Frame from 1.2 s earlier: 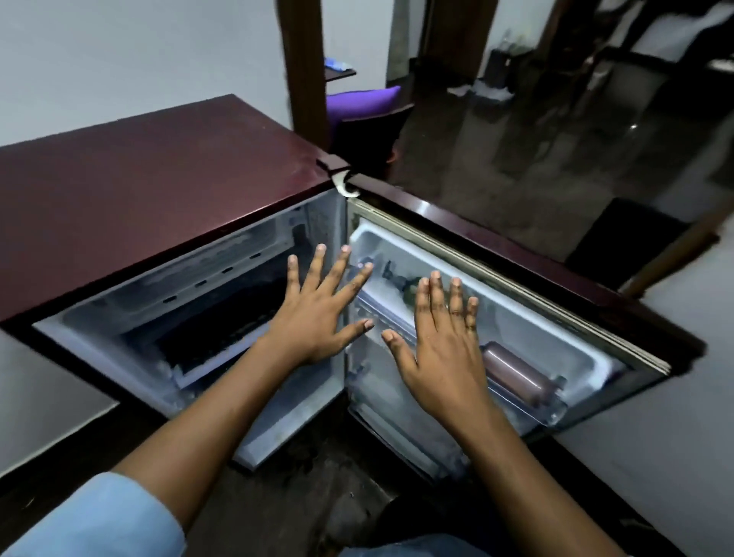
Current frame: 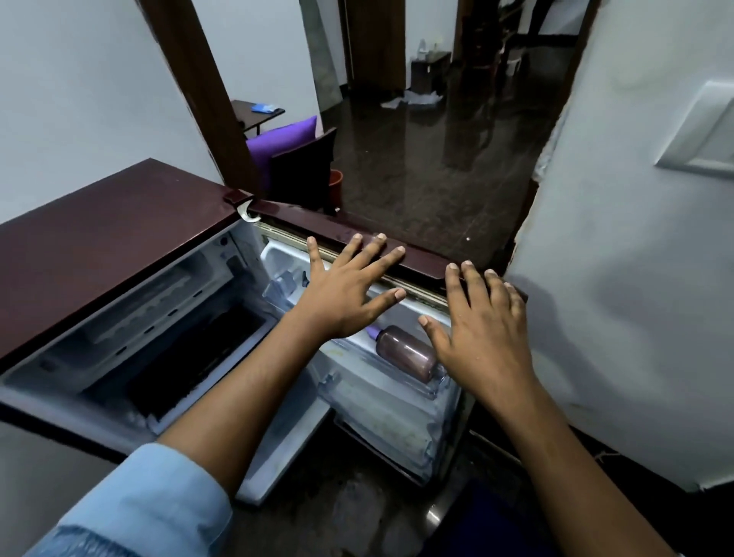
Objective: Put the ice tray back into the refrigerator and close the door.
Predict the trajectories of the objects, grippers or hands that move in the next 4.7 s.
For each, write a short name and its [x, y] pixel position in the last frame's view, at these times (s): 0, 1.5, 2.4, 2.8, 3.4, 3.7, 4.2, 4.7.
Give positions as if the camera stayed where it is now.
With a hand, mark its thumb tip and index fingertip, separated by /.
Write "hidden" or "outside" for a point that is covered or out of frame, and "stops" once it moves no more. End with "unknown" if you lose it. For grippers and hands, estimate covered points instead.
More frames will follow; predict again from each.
maroon refrigerator door: [373, 333] [200, 387] [171, 375] [157, 374] [151, 362] [141, 358] [148, 355] [157, 366]
left hand: [403, 287]/[401, 243] [211, 351]/[227, 317] [119, 343]/[138, 312] [65, 324]/[80, 294] [32, 314]/[45, 286] [21, 311]/[43, 287] [25, 311]/[44, 286] [17, 311]/[39, 292]
right hand: [427, 314]/[457, 265] [169, 536]/[199, 447] [138, 493]/[176, 489] [121, 485]/[128, 492] [89, 469]/[105, 475] [75, 458]/[66, 474] [50, 449]/[52, 447] [42, 452]/[76, 448]

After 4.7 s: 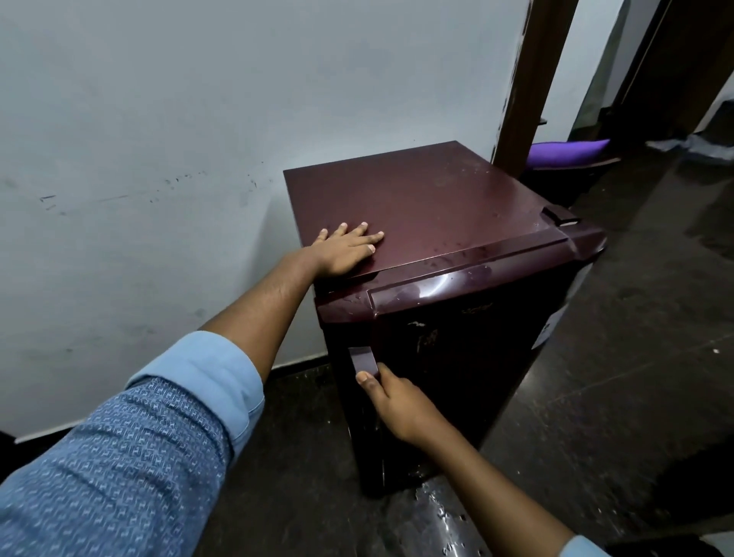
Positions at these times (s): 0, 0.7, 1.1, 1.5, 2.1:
maroon refrigerator door: [459, 350] [471, 379] [474, 384] [472, 374] [470, 381]
left hand: [369, 244]/[378, 233] [399, 285]/[371, 247] [410, 323]/[365, 250] [403, 322]/[354, 253] [410, 323]/[359, 251]
right hand: [360, 371]/[361, 374] [423, 287]/[435, 255] [420, 305]/[430, 232] [424, 306]/[419, 245] [418, 305]/[432, 244]

